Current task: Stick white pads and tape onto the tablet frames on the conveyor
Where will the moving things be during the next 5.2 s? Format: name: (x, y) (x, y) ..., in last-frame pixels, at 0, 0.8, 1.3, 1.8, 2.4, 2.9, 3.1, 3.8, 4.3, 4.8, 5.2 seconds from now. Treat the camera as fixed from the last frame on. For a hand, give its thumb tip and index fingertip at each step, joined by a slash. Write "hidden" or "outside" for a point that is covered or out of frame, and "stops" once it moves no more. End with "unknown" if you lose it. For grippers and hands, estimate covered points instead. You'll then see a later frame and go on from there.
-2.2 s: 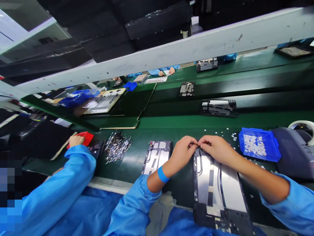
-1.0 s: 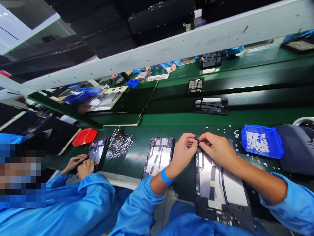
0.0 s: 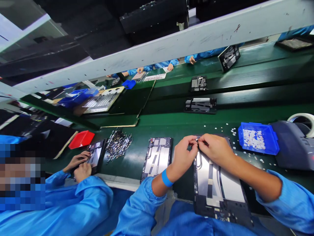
black tablet frame with silver panels: (219, 180) (218, 177) (217, 177) (216, 174) (214, 176) (212, 174) (213, 173) (213, 172) (215, 174) (216, 174) (217, 173)
left hand: (195, 145)/(197, 139) (195, 143)/(192, 136) (196, 147)/(195, 137) (195, 144)/(191, 135) (188, 144)/(193, 140) (191, 144)/(196, 139) (191, 143)/(197, 139) (191, 145)/(196, 140) (189, 144)/(197, 140) (191, 145)/(197, 140) (190, 139)/(196, 134)
right hand: (201, 142)/(200, 145) (212, 141)/(210, 144) (203, 144)/(203, 148) (241, 136)/(242, 139) (202, 137)/(206, 144) (201, 137)/(207, 143) (202, 137)/(207, 143) (202, 137)/(205, 142) (208, 146)/(197, 143) (211, 143)/(201, 141) (214, 138)/(203, 136)

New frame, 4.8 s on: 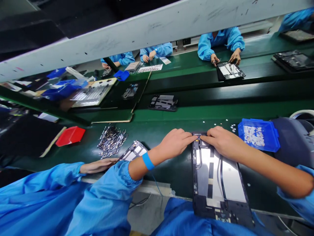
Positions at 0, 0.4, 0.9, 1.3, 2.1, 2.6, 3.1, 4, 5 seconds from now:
black tablet frame with silver panels: (218, 176) (220, 175) (226, 186) (222, 185) (228, 178) (230, 183) (230, 183) (218, 181) (218, 180)
small strip of translucent tape: hidden hidden hidden hidden outside outside (221, 152) (196, 144) (198, 144)
left hand: (190, 143)/(196, 138) (189, 136)/(195, 132) (193, 148)/(196, 142) (190, 150)/(195, 144) (190, 146)/(195, 139) (185, 144)/(188, 136) (217, 156)/(213, 146) (191, 156)/(192, 155) (192, 156)/(193, 154)
right hand: (211, 140)/(201, 139) (215, 136)/(203, 133) (232, 148)/(227, 137) (230, 147)/(227, 136) outside outside (232, 159)/(229, 160) (211, 147)/(199, 144) (213, 147)/(200, 142)

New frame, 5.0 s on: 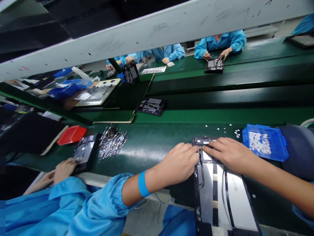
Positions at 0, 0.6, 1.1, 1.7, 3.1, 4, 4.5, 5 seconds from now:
black tablet frame with silver panels: (222, 190) (222, 191) (222, 191) (222, 191) (222, 191) (222, 192) (221, 189) (226, 198)
left hand: (194, 163)/(195, 161) (197, 150)/(199, 153) (197, 148)/(200, 151) (197, 147)/(199, 150) (195, 158)/(199, 149) (190, 162)/(199, 154) (188, 166)/(189, 150) (199, 177)/(190, 150)
right hand: (216, 153)/(203, 148) (216, 153)/(203, 148) (214, 153)/(203, 148) (215, 153)/(204, 147) (215, 154)/(203, 149) (215, 154)/(204, 149) (246, 155)/(238, 146) (245, 185)/(246, 162)

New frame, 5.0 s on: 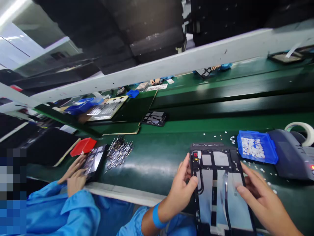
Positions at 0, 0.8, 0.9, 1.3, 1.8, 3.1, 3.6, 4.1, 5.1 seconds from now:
black tablet frame with silver panels: (221, 195) (148, 165) (142, 163) (148, 164) (107, 150) stops
left hand: (196, 176)/(188, 153) (144, 149)/(141, 140) (139, 150)/(136, 142) (144, 155)/(141, 146) (190, 159)/(192, 148) (195, 150)/(197, 147) (196, 152)/(197, 153) (197, 154)/(199, 155) (195, 153)/(195, 154)
right hand: (238, 184)/(238, 164) (232, 173)/(225, 159) (238, 171)/(232, 160) (247, 166)/(242, 160) (245, 167)/(240, 164) (199, 148)/(199, 151) (200, 150)/(199, 152) (202, 150)/(202, 154) (201, 152)/(200, 155)

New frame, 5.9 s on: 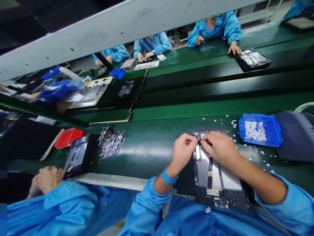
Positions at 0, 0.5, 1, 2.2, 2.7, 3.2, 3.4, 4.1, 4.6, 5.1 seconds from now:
left hand: (196, 140)/(195, 142) (195, 139)/(194, 141) (197, 140)/(197, 141) (190, 138)/(193, 139) (188, 140)/(191, 137) (190, 140)/(196, 134) (190, 140)/(196, 134) (189, 137)/(196, 133) (188, 138)/(197, 133) (184, 137)/(191, 129)
right hand: (204, 141)/(203, 143) (235, 133)/(234, 135) (204, 141)/(203, 143) (246, 133)/(246, 135) (202, 133)/(204, 138) (201, 132)/(204, 138) (201, 131)/(204, 137) (209, 139)/(199, 137) (208, 140)/(198, 138) (271, 161)/(270, 162)

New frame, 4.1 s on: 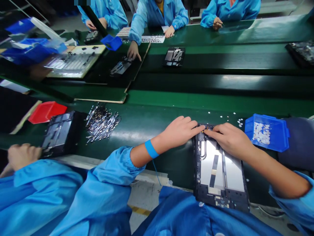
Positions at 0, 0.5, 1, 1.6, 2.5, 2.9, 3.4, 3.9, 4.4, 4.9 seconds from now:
small strip of translucent tape: hidden hidden hidden outside (208, 131) (205, 128) stops
left hand: (195, 131)/(203, 128) (193, 132)/(203, 128) (190, 130)/(198, 123) (194, 131)/(195, 122) (202, 130)/(200, 132) (202, 132)/(202, 136) (202, 129)/(203, 133) (202, 126)/(203, 130) stops
right hand: (215, 136)/(205, 133) (214, 137)/(204, 133) (279, 167)/(275, 168) outside (222, 134)/(216, 132) (215, 133)/(206, 127) stops

